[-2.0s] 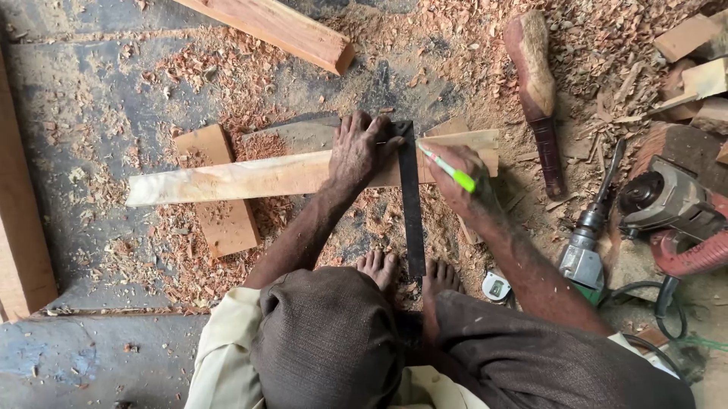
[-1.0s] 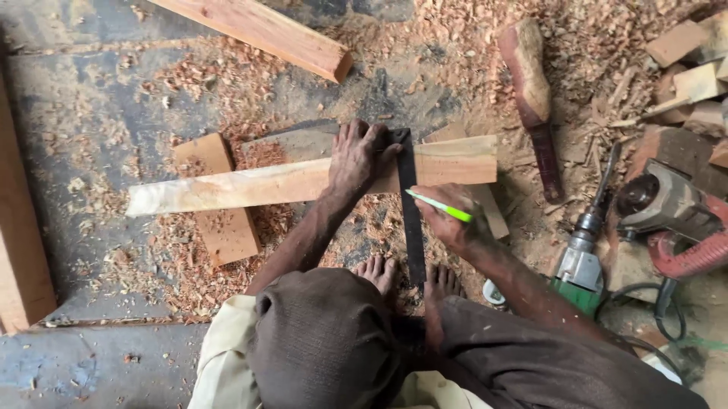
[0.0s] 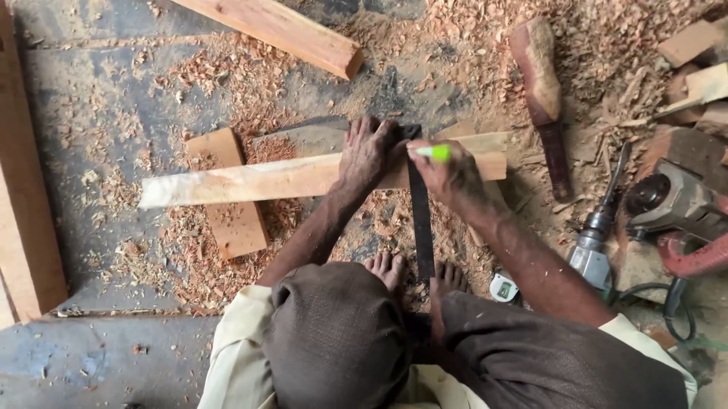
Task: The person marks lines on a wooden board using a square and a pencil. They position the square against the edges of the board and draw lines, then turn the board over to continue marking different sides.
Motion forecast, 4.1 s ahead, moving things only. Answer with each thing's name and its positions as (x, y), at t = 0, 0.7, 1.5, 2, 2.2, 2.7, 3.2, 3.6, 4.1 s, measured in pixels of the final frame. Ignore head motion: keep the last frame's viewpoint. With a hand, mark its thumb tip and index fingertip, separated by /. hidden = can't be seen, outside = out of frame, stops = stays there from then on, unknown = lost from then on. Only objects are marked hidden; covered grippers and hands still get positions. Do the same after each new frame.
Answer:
black try square: (419, 199) (407, 198) (377, 200) (426, 213) (426, 214) (427, 215) (426, 214) (425, 214) (433, 214)
green and white pencil: (431, 151) (478, 173) (473, 193) (492, 210) (487, 214) (477, 216) (470, 199) (471, 162) (498, 218)
left hand: (406, 148)/(393, 125) (385, 144)/(374, 131) (349, 140)/(343, 129) (422, 162)/(409, 138) (420, 163)/(408, 141) (422, 165)/(408, 141) (421, 165)/(407, 142) (420, 164)/(408, 141) (427, 165)/(415, 143)
right hand: (421, 164)/(413, 149) (442, 186)/(447, 153) (470, 194)/(471, 164) (469, 204)/(465, 189) (461, 211)/(461, 200) (456, 215)/(456, 203) (453, 195)/(452, 182) (449, 172)/(451, 165) (469, 219)/(469, 212)

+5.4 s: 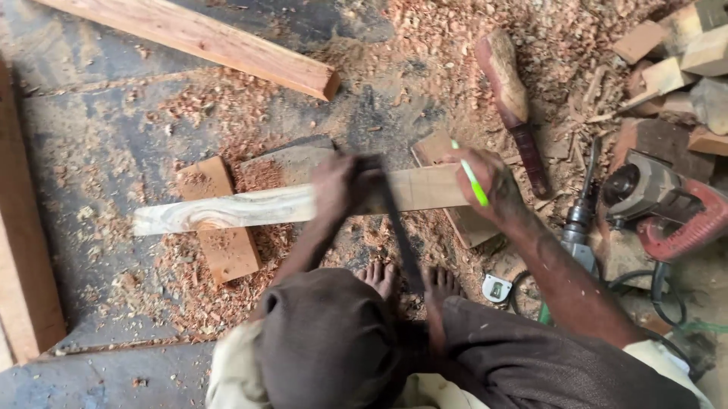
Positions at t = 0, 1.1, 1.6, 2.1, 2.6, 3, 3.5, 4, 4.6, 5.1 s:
black try square: (397, 225) (402, 225) (406, 218) (409, 214) (408, 213) (407, 213) (401, 219) stops
green and white pencil: (470, 175) (460, 203) (462, 196) (468, 180) (448, 199) (446, 157) (466, 198) (445, 179) (445, 211) (450, 221)
left hand: (368, 172)/(363, 163) (391, 197)/(383, 172) (398, 185)/(390, 161) (399, 169)/(390, 148) (400, 168)/(390, 146) (398, 167)/(389, 146) (393, 168)/(384, 147) stops
right hand: (451, 182)/(451, 153) (463, 207)/(455, 179) (459, 205)/(458, 169) (456, 189)/(461, 151) (430, 198)/(428, 187) (429, 172)/(428, 166) (443, 196)/(437, 188) (424, 176)/(418, 166) (424, 214)/(420, 210) (432, 220)/(424, 211)

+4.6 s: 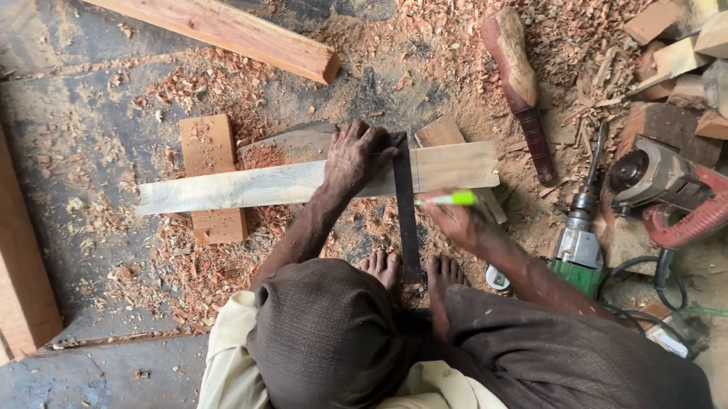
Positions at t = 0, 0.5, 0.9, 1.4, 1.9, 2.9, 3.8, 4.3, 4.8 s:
pale grey-streaked wooden board: (317, 182) (318, 183) (321, 180) (320, 183) (326, 185) (320, 182) (312, 186) (300, 111) outside
black try square: (406, 206) (402, 207) (404, 205) (404, 207) (400, 216) (293, 231) (226, 296) stops
green and white pencil: (448, 200) (453, 211) (429, 204) (420, 206) (415, 168) (492, 174) (471, 170) (472, 151) outside
left hand: (393, 155)/(382, 134) (394, 155)/(383, 133) (395, 155)/(383, 134) (395, 155)/(383, 134) (396, 155)/(386, 140) (247, 217)/(237, 202) (332, 214)/(318, 152) (318, 142)/(320, 74) (303, 9)/outside
right hand: (427, 203)/(422, 199) (435, 210)/(427, 200) (411, 203)/(408, 188) (405, 205)/(403, 192) (405, 178)/(403, 167) (476, 173)/(474, 148) (449, 198)/(460, 141) (441, 167)/(473, 113) outside

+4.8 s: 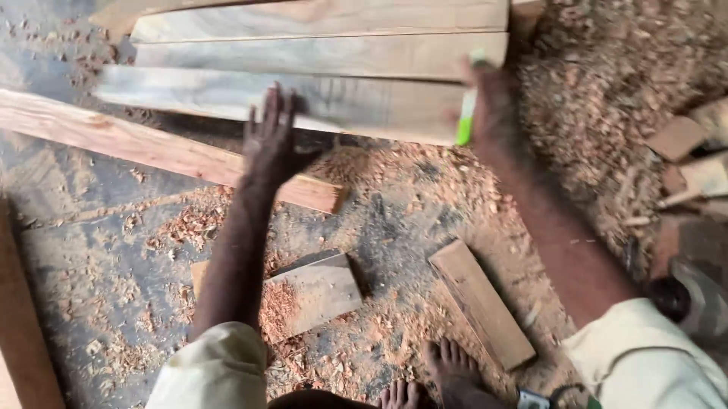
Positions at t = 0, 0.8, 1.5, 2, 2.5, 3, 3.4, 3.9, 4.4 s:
pale grey-streaked wooden board: (290, 102) (300, 104) (297, 118) (309, 145) stops
tan wooden board with tenon: (324, 19) (378, 42) (392, 56) (343, 111) (310, 95) (328, 285) (339, 287) (331, 314) (333, 286)
green and white pencil: (469, 105) (543, 56) (560, 73) (508, 219) (498, 169) (530, 293) (502, 356) (530, 355) (504, 274)
left hand: (323, 157)/(290, 92) (345, 153)/(306, 101) (349, 155)/(315, 105) (331, 146)/(284, 93) (337, 148)/(351, 81) (362, 315)/(356, 279) (372, 341)/(353, 283) (371, 349)/(357, 322) outside
right hand: (453, 114)/(473, 65) (521, 60)/(537, 21) (529, 92)/(549, 54) (471, 235)/(488, 202) (471, 213)/(498, 139) (523, 299)/(525, 273) (481, 372)/(491, 334) (503, 367)/(526, 327) (490, 313)/(480, 252)

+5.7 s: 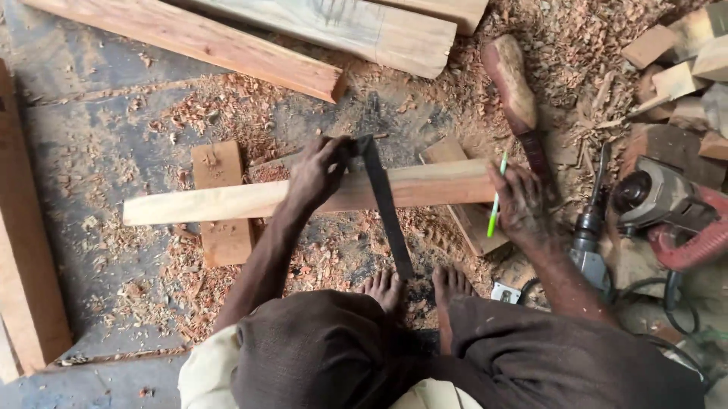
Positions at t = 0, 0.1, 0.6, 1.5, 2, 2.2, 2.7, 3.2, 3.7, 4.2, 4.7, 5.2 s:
black try square: (384, 204) (398, 197) (378, 213) (350, 216) (349, 220) (353, 226) (354, 216) (358, 210) (356, 215) (357, 210) (355, 213) (349, 209)
green and white pencil: (497, 195) (499, 192) (475, 198) (433, 157) (447, 204) (437, 164) (467, 189) (431, 178) (432, 172) (447, 225) (411, 216) (403, 227)
left hand: (347, 160)/(349, 140) (370, 164)/(366, 142) (391, 168)/(377, 145) (392, 169)/(377, 147) (393, 169)/(378, 144) (391, 169)/(376, 144) (388, 170)/(374, 148) (387, 168)/(373, 149) (388, 170)/(373, 149) (389, 171)/(375, 152) (391, 172)/(375, 146) (392, 169)/(377, 146)
right hand: (499, 189)/(494, 164) (495, 192)/(497, 160) (453, 196)/(444, 185) (417, 183)/(418, 182) (428, 206)/(424, 199) (418, 171)/(415, 163) (441, 189)/(435, 180) (412, 175)/(409, 163) (421, 192)/(417, 190) (425, 231)/(416, 218) (400, 220)/(400, 205) (400, 202)/(391, 191)

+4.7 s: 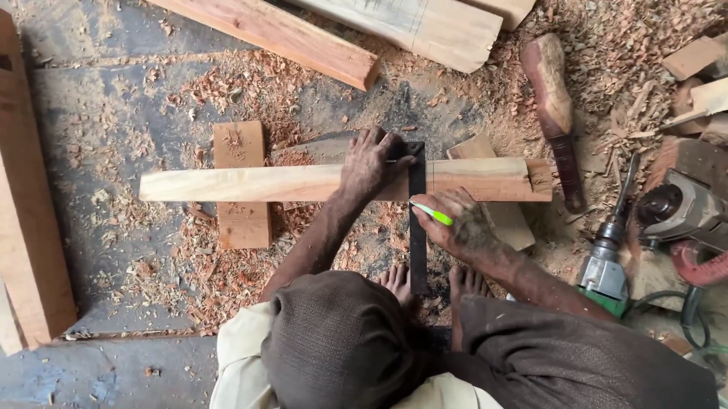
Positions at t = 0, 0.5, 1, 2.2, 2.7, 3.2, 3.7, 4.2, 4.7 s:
black try square: (417, 216) (421, 211) (404, 214) (416, 216) (419, 215) (421, 218) (378, 223) (372, 217) (443, 217)
green and white pencil: (432, 212) (424, 223) (481, 198) (480, 210) (464, 179) (459, 136) (480, 199) (477, 196) (500, 182)
left hand: (413, 165)/(397, 137) (414, 162)/(399, 137) (392, 162)/(380, 145) (410, 165)/(402, 144) (414, 165)/(402, 138) (415, 165)/(404, 139) (351, 183)/(333, 165) (347, 184)/(328, 163) (435, 166)/(424, 146)
right hand: (420, 215)/(421, 200) (422, 197)/(414, 185) (454, 189)/(452, 170) (458, 204)/(454, 189) (443, 177)/(443, 164) (439, 153)/(441, 150) (471, 192)/(474, 179) (466, 186)/(471, 173) (485, 168)/(483, 154)

